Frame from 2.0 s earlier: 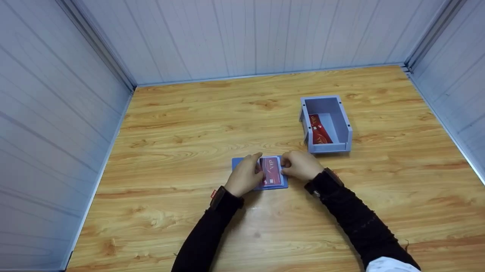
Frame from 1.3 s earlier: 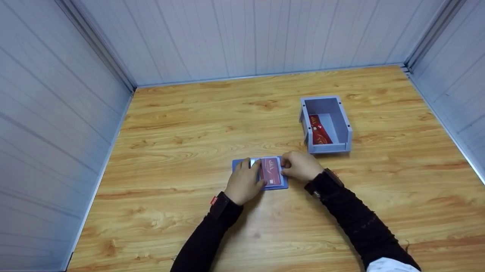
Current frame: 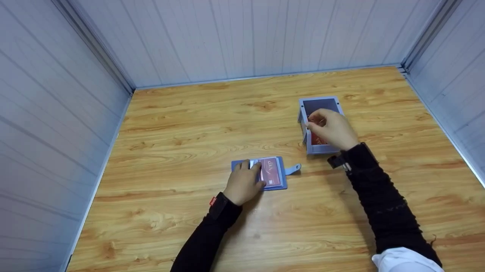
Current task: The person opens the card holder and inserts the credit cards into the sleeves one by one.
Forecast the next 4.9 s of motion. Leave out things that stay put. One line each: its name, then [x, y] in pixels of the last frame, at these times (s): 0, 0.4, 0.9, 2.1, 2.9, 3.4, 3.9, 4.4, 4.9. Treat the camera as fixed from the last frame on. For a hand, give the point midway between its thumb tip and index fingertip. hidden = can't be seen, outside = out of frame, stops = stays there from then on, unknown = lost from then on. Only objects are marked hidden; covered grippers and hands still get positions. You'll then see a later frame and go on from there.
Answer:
red VIP card: [318, 137] [318, 137] [318, 137] [316, 133] [317, 133] [317, 132] [321, 127] [317, 117] [298, 131]
right hand: [305, 121] [316, 113] [315, 124] [316, 133] [317, 133] [323, 128] [325, 120] [321, 113] [301, 126]

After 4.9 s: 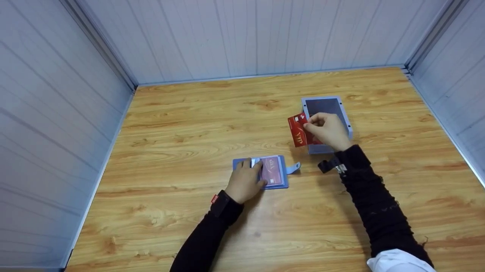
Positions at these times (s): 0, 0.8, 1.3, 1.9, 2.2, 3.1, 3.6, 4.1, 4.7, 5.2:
red VIP card: [301, 130] [294, 146] [296, 148] [294, 151] [294, 150] [295, 149] [294, 149] [287, 150] [271, 160] [270, 164]
left hand: [262, 170] [262, 170] [263, 169] [271, 169] [273, 167] [273, 166] [260, 162] [246, 162] [242, 163] [240, 165]
right hand: [303, 125] [297, 141] [299, 143] [298, 145] [298, 145] [298, 144] [297, 143] [290, 145] [275, 154] [274, 157]

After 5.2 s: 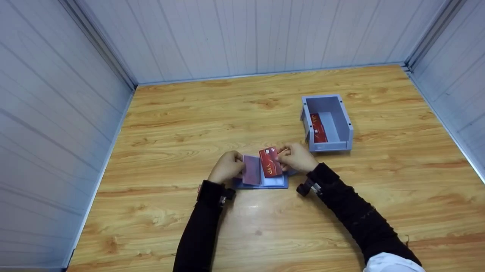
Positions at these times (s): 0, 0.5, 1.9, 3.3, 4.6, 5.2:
red VIP card: [271, 162] [271, 168] [272, 170] [263, 169] [255, 169] [254, 169]
right hand: [275, 156] [274, 161] [274, 162] [268, 161] [262, 162] [263, 162]

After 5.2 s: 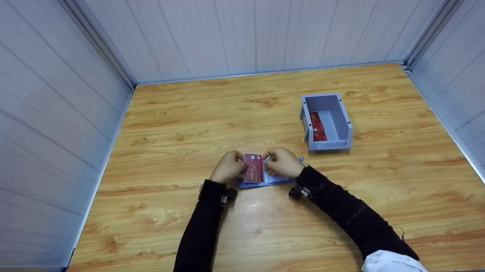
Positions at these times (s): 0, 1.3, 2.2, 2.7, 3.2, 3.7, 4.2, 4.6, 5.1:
left hand: [243, 163] [240, 161] [254, 165] stops
right hand: [262, 161] [273, 164] [276, 157] [299, 120] [313, 109] [314, 122] [315, 122] [315, 122] [320, 121]

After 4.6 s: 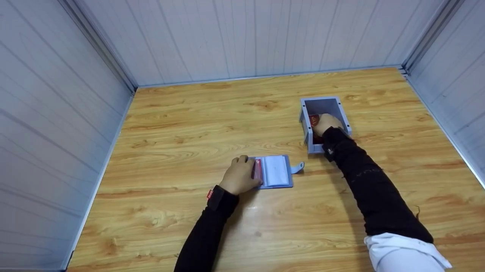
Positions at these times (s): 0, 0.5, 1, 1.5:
red VIP card: [316, 123] [317, 123] [320, 116] [315, 109]
right hand: [314, 125] [319, 124] [323, 116] [320, 108]

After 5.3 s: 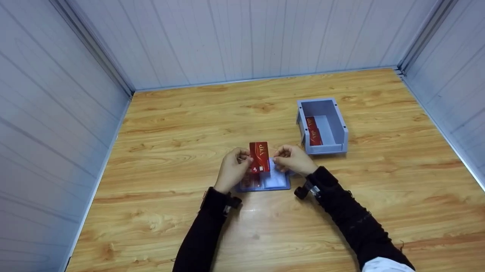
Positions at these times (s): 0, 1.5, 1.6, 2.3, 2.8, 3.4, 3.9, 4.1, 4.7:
red VIP card: [259, 158] [253, 172] [253, 172] [253, 170] [256, 173] [261, 173] [265, 174] [268, 174] [272, 172]
left hand: [249, 156] [246, 163] [245, 164] [243, 162] [247, 166] [251, 166] [255, 167] [256, 167] [260, 166]
right hand: [271, 159] [280, 165] stops

